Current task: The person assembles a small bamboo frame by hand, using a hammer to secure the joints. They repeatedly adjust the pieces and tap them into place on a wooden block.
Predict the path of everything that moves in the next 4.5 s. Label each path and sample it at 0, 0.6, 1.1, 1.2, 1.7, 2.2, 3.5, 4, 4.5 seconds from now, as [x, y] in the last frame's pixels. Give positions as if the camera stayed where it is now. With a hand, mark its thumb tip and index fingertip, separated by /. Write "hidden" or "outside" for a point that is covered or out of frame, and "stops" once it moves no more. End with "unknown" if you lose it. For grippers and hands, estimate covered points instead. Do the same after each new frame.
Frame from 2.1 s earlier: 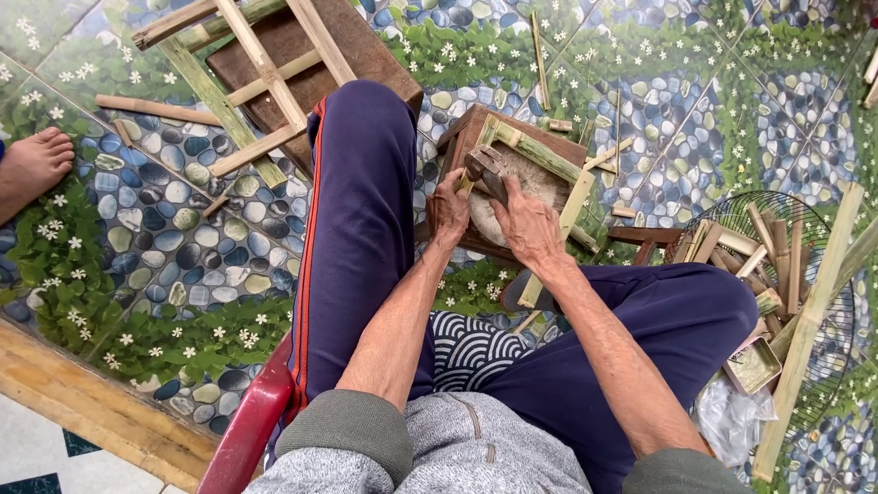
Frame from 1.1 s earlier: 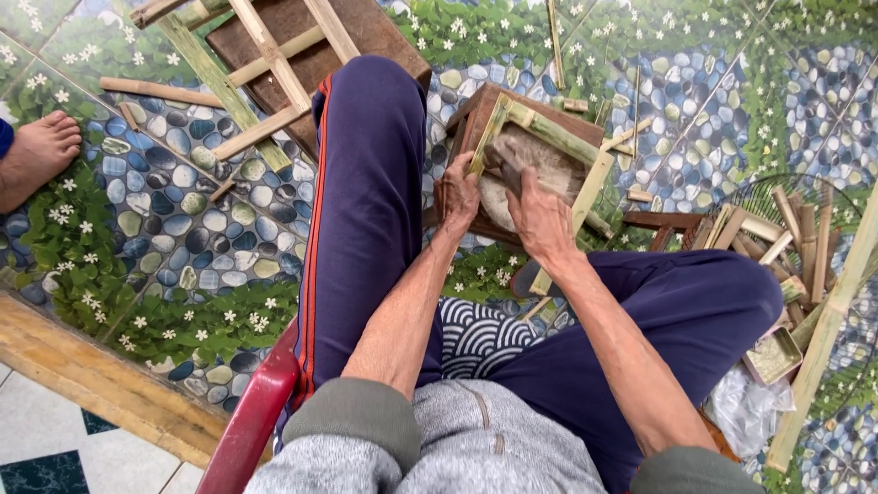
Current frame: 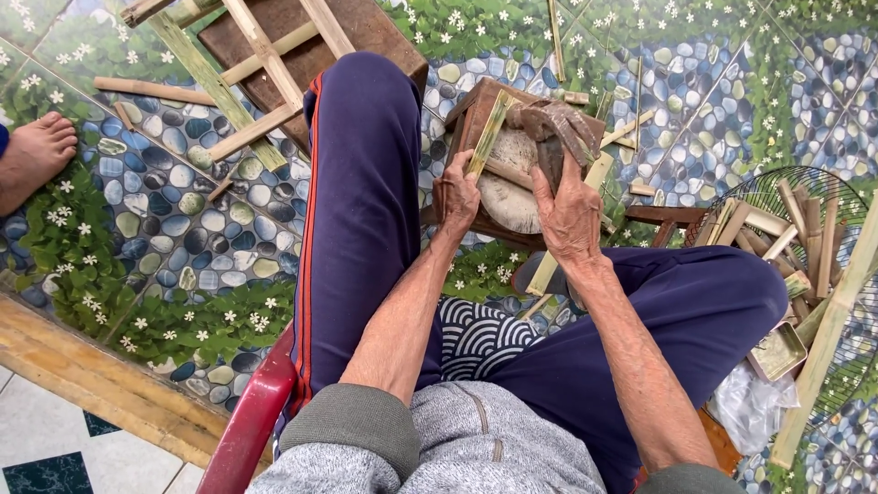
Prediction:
claw hammer with wooden handle: [556, 176] [534, 194] [541, 183] [539, 186] [589, 213] [560, 216] [527, 214] [586, 215] [632, 252]
left hand: [471, 174]/[475, 152] [473, 172]/[477, 152] [472, 172]/[477, 150] [478, 167]/[482, 146] [475, 170]/[476, 152] [477, 163]/[478, 147] [489, 139]/[494, 123] [471, 152]/[473, 138] [547, 209]/[571, 200]
right hand: [542, 169]/[560, 146] [513, 188]/[527, 177] [519, 173]/[535, 165] [518, 176]/[531, 169] [574, 185]/[582, 189] [543, 190]/[556, 194] [508, 209]/[522, 209] [579, 186]/[586, 186] [634, 232]/[646, 231]

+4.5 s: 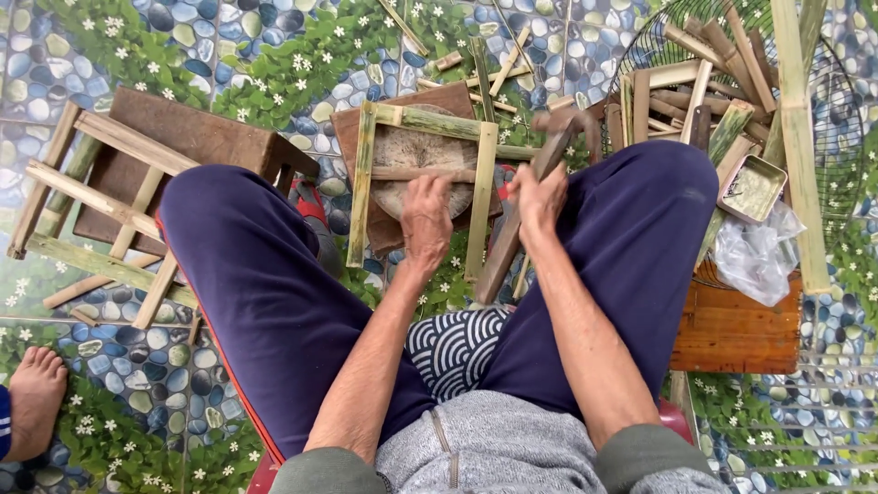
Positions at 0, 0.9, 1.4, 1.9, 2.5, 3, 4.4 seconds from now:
claw hammer with wooden handle: [528, 192] [510, 219] [507, 213] [507, 211] [504, 216] [505, 213] [499, 203]
left hand: [438, 196]/[452, 177] [464, 182]/[468, 173] [461, 179]/[467, 172] [471, 189]/[469, 173] [488, 204]/[468, 169] [489, 213]/[465, 168] [476, 216]/[469, 175]
right hand: [519, 174]/[530, 166] [499, 213]/[516, 196] [491, 205]/[507, 189] [490, 204]/[506, 188] [494, 200]/[507, 192] [501, 199]/[512, 192] [495, 193]/[502, 183]

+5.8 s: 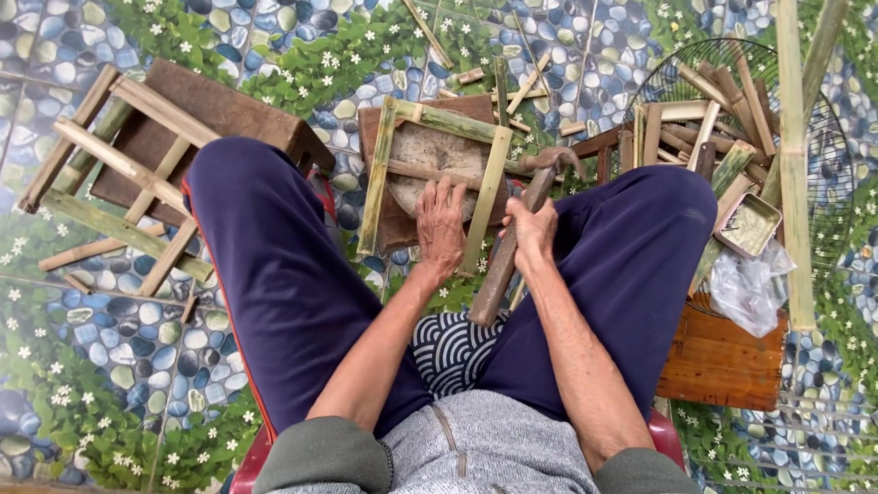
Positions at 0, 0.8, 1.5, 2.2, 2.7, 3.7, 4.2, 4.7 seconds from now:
claw hammer with wooden handle: [521, 222] [508, 231] [502, 235] [501, 237] [502, 238] [501, 241] stops
left hand: [453, 219]/[463, 189] [459, 192]/[469, 184] [382, 174]/[368, 155] [366, 192]/[367, 184] [409, 184]/[415, 166] [374, 205]/[364, 187] [375, 201]/[365, 184] [376, 199]/[361, 169]
right hand: [510, 205]/[522, 197] [494, 212]/[512, 207] [487, 219]/[513, 213] [487, 225]/[514, 214] [483, 225]/[510, 213] [479, 227]/[505, 215] stops

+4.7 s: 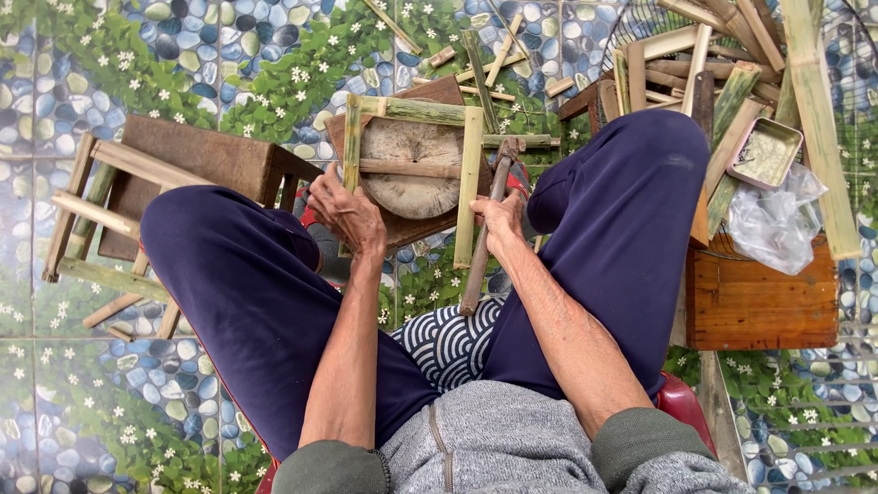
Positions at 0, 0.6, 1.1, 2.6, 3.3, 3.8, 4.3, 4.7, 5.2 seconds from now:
claw hammer with wooden handle: [492, 213] [482, 208] [719, 94] [671, 192] [584, 223] [516, 248] [536, 159] [477, 145] [460, 142]
left hand: [357, 191]/[333, 164] [458, 225]/[447, 203] [469, 217]/[460, 207] [464, 232]/[456, 225] [543, 222]/[549, 202] [493, 197]/[504, 205] [489, 208]/[488, 200] [466, 232]/[449, 225] [466, 239]/[465, 238]
right hand: [467, 204]/[492, 187] [468, 194]/[510, 185] outside/[703, 4] [650, 200]/[681, 189] [574, 252]/[571, 236] [495, 270]/[508, 220] [493, 156]/[506, 147] [444, 134]/[458, 157] [424, 126]/[439, 147]

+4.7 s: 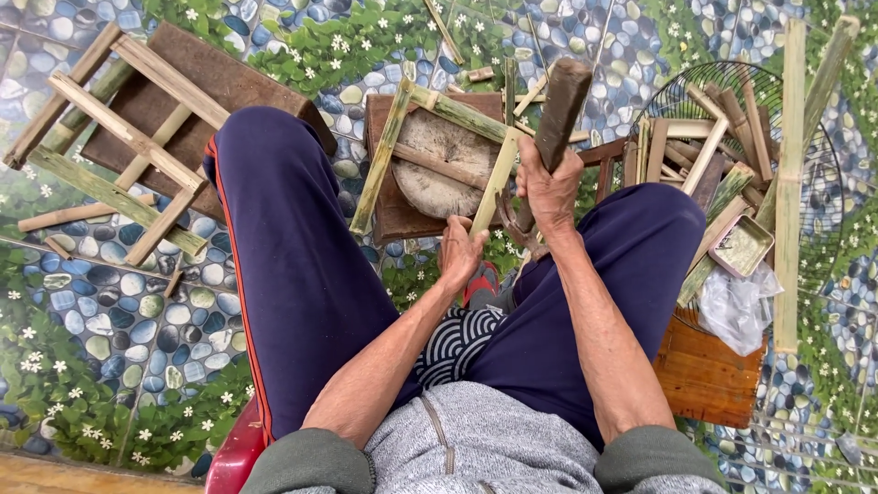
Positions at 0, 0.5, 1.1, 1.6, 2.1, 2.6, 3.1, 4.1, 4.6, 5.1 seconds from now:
claw hammer with wooden handle: [546, 154] [532, 148] [550, 147] [559, 148] [569, 152] [578, 158] [557, 148] [571, 154] [582, 166] [544, 172]
left hand: [487, 233]/[471, 223] [481, 242]/[479, 241] [478, 231]/[475, 242] [471, 223]/[480, 245] [469, 223]/[480, 246] [469, 224]/[478, 247] [474, 223]/[478, 245] [471, 224]/[476, 249] stops
right hand: [520, 135]/[523, 160] [501, 123]/[505, 146] [528, 115]/[525, 139] [538, 116]/[532, 148] [563, 113]/[550, 144] [583, 118]/[571, 143] [535, 123]/[532, 143] [565, 122]/[551, 149] [589, 127]/[575, 151] [536, 130]/[532, 149]

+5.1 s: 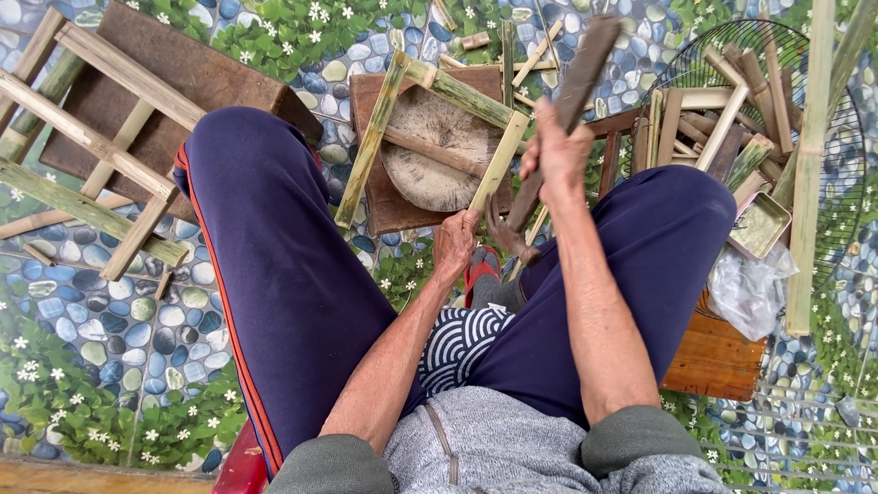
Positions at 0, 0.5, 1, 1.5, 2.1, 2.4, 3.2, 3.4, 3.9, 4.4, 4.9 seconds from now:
claw hammer with wooden handle: [551, 144] [877, 150] [720, 148] [678, 173] stops
small green bamboo frame with crossbar: [434, 151] [437, 141] [444, 139] [442, 137] [456, 144] [453, 146] [445, 147] stops
left hand: [476, 208]/[474, 233] [479, 206]/[475, 226] [483, 212]/[479, 223] [483, 211]/[480, 220] [467, 203]/[470, 192] [407, 168]/[389, 140] [379, 178]/[367, 156] [378, 179]/[368, 157] [398, 163]/[400, 142] [449, 193]/[459, 152] [448, 197]/[458, 152]
right hand: [544, 101]/[540, 121] outside [711, 150]/[730, 135] [718, 165]/[697, 146] [488, 190]/[519, 168] [478, 197]/[511, 171] [481, 199]/[511, 168] [483, 199]/[511, 168] [482, 196]/[510, 170] [486, 195]/[510, 170] [488, 190]/[511, 169]

